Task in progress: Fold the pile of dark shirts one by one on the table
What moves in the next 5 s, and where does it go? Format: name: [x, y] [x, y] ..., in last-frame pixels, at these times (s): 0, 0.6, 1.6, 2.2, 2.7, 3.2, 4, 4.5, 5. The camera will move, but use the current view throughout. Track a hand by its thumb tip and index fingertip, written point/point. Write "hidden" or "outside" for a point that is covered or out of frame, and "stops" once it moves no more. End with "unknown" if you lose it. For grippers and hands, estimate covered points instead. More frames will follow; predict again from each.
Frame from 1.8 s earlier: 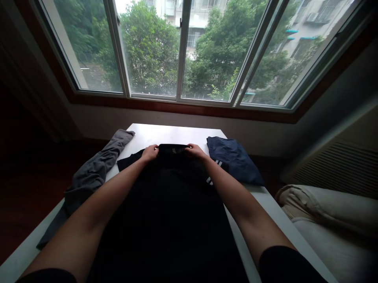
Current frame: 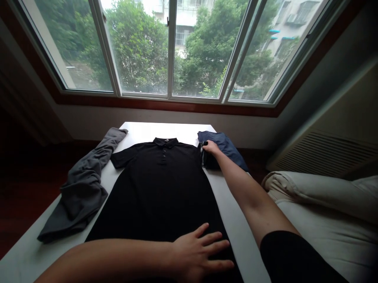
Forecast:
black polo shirt: [162, 195] [161, 198] [164, 204] [163, 203] [164, 202] [165, 200] [164, 195] [165, 195] [164, 202]
left hand: outside/[235, 266] outside [153, 170]/[155, 167] [123, 152]/[118, 151] [158, 155]/[153, 154] [151, 155]/[146, 150] [147, 149]/[142, 145] [152, 153]/[148, 148] [159, 173]/[157, 162]
right hand: [203, 148]/[204, 146] [182, 145]/[181, 148] [184, 156]/[187, 151] [184, 156]/[187, 152] [184, 156]/[186, 151] [180, 154]/[183, 150] [177, 154]/[179, 149] [180, 154]/[181, 149] [185, 168]/[184, 159]

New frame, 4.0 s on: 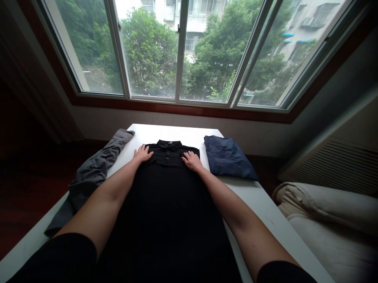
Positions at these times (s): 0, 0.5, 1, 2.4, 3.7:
black polo shirt: [168, 199] [169, 200] [167, 206] [164, 207] [150, 207]
left hand: [153, 151]/[148, 146] [157, 156]/[153, 150] [163, 176]/[161, 165] outside outside/[202, 281]
right hand: [182, 158]/[185, 153] [185, 158]/[187, 153] [190, 173]/[190, 163] [194, 152]/[196, 148] [163, 154]/[167, 149]

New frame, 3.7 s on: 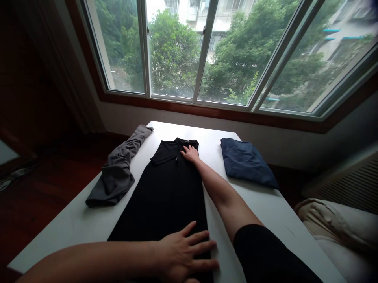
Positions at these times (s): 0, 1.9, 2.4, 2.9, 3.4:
black polo shirt: [170, 197] [186, 199] [188, 200] stops
left hand: outside/[222, 266] [171, 143]/[170, 143] [183, 147]/[184, 147] [179, 158]/[185, 159] [181, 155]/[182, 158]
right hand: [181, 151]/[185, 147] [159, 269]/[170, 265] [174, 281]/[167, 260] outside/[185, 277] outside/[176, 282]

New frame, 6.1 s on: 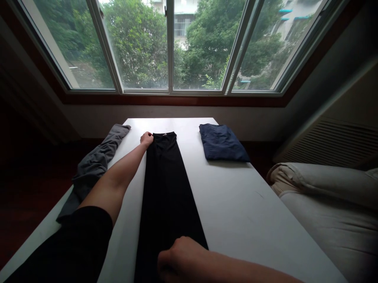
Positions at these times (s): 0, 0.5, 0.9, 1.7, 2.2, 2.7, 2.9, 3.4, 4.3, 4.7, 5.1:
black polo shirt: [168, 189] [168, 190] [168, 184] [171, 185] [167, 192] [169, 203] [173, 261] [180, 275] [174, 207] [172, 211] [172, 205]
left hand: [155, 139]/[154, 136] [159, 150]/[159, 145] [169, 154]/[165, 146] [162, 199]/[172, 188] [133, 242]/[153, 232] [139, 258]/[160, 254] outside [155, 200]/[165, 193] [163, 180]/[161, 168] [170, 194]/[169, 181] [165, 187]/[163, 176]
right hand: [165, 282]/[162, 279] [156, 253]/[148, 225] [161, 233]/[155, 206] [207, 217]/[194, 216] [195, 236]/[181, 237] [199, 260]/[186, 259] outside [213, 215]/[218, 214] [181, 190]/[185, 175] [174, 199]/[174, 186] [168, 208]/[172, 189]

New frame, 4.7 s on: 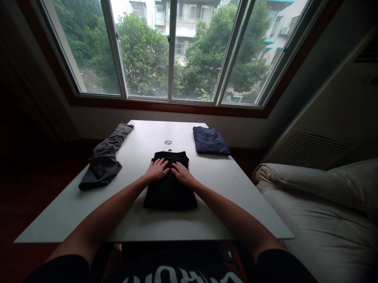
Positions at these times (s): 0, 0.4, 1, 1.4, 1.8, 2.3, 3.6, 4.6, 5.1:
black polo shirt: [170, 181] [170, 177] [179, 167] [178, 167] [178, 167] [180, 172] [186, 177] stops
left hand: [169, 169]/[168, 162] [165, 164]/[163, 158] [173, 171]/[174, 164] [163, 170]/[164, 164] [160, 175]/[165, 172] [162, 186]/[167, 183] [180, 203]/[184, 196] [187, 221]/[190, 217] [195, 207]/[201, 193]
right hand: [172, 170]/[172, 163] [167, 176]/[170, 165] [181, 162]/[184, 156] [187, 163]/[186, 162] [190, 176]/[186, 178] [201, 196]/[192, 195] [209, 168]/[206, 169] [193, 181]/[191, 171] [201, 175]/[199, 169]

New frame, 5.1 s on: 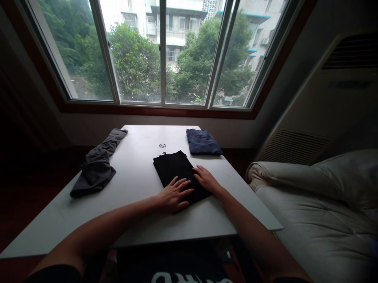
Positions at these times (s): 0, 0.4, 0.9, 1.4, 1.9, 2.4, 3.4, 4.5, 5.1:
left hand: [188, 205]/[194, 191] [192, 229]/[203, 212] [183, 198]/[191, 196] [170, 180]/[168, 168] [173, 184]/[174, 171] [175, 185]/[173, 171] [168, 181]/[169, 170] unknown
right hand: [194, 175]/[192, 169] [187, 179]/[182, 172] [189, 178]/[187, 169] [192, 179]/[191, 170] [186, 185]/[182, 175] [185, 188]/[182, 175] [181, 157]/[183, 153] [187, 155]/[187, 154] [183, 159]/[181, 152]

